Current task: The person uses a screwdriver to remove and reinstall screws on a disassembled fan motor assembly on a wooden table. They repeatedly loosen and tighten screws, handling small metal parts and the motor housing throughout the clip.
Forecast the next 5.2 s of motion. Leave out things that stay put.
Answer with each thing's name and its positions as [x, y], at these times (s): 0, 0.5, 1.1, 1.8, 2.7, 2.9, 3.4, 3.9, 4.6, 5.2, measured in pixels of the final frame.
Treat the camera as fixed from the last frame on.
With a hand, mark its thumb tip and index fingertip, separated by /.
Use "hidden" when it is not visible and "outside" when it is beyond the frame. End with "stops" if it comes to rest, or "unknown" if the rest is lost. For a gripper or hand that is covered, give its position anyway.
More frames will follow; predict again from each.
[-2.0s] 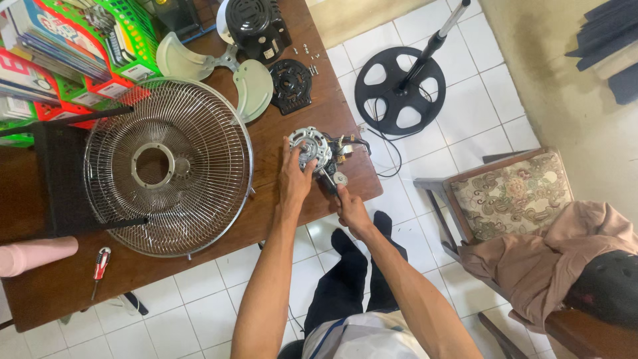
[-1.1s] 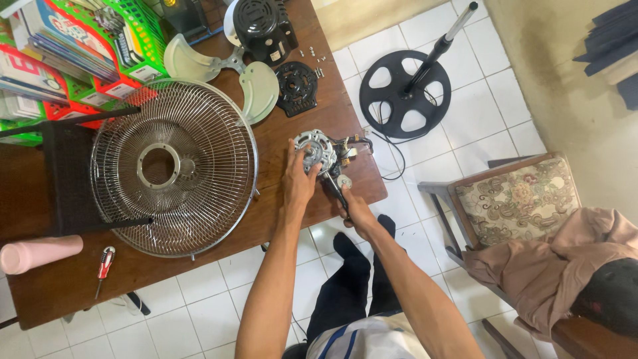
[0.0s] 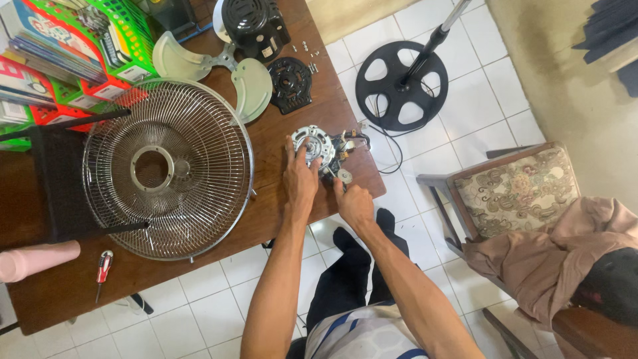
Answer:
black-handled screwdriver: [338, 182] [342, 188] [343, 190] [342, 191] [340, 190] [342, 195] stops
left hand: [320, 161]/[307, 140] [320, 162]/[307, 141] [320, 163]/[307, 141] [319, 164]/[306, 142] [318, 163]/[306, 141] [317, 166]/[308, 144] [317, 165]/[308, 141] [317, 167]/[305, 148] [317, 169]/[306, 152] [315, 169]/[304, 153]
right hand: [335, 179]/[346, 196] [348, 182]/[339, 196] [347, 184]/[338, 194] [344, 187]/[346, 193] [340, 192]/[340, 197] [354, 189]/[339, 203] [339, 198]/[334, 205] [345, 191]/[335, 201] [340, 195]/[332, 202] [340, 192]/[337, 200]

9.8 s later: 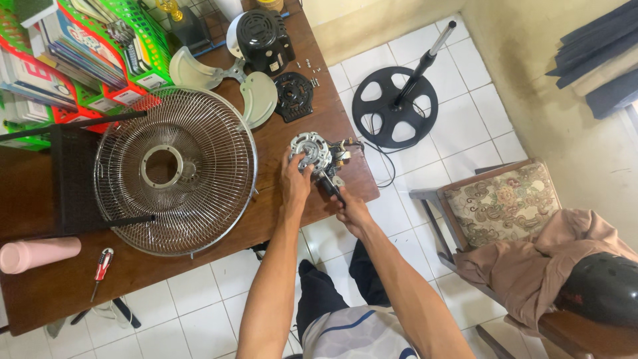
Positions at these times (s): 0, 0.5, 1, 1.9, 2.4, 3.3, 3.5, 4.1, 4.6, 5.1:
left hand: [312, 167]/[304, 155] [312, 167]/[303, 155] [310, 167]/[302, 154] [310, 169]/[303, 156] [310, 168]/[303, 154] [331, 182]/[330, 186] stops
right hand: [344, 187]/[335, 199] [337, 191]/[340, 193] [339, 186]/[328, 199] [339, 191]/[331, 203] [333, 193]/[337, 199] [334, 194]/[330, 205] [333, 196]/[329, 205] [347, 201]/[338, 206] [338, 204]/[343, 202] [347, 202]/[338, 206]

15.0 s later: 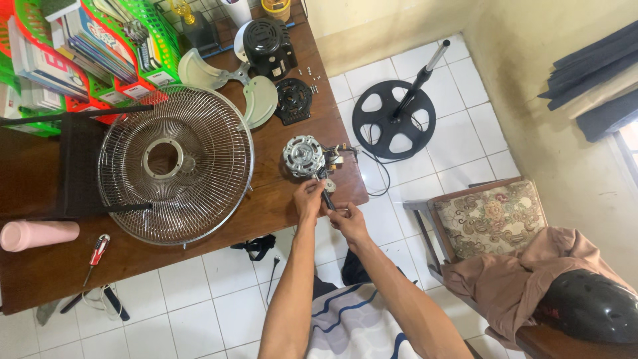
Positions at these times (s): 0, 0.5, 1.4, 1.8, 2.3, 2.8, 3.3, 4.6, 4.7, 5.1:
right hand: [328, 212]/[332, 207] [342, 206]/[329, 214] [342, 205]/[331, 212] [337, 210]/[332, 210] [337, 206]/[335, 206] [340, 208]/[334, 207] [330, 212]/[336, 204] [332, 213]/[336, 206] [332, 214]/[336, 207] [336, 219]/[339, 212]

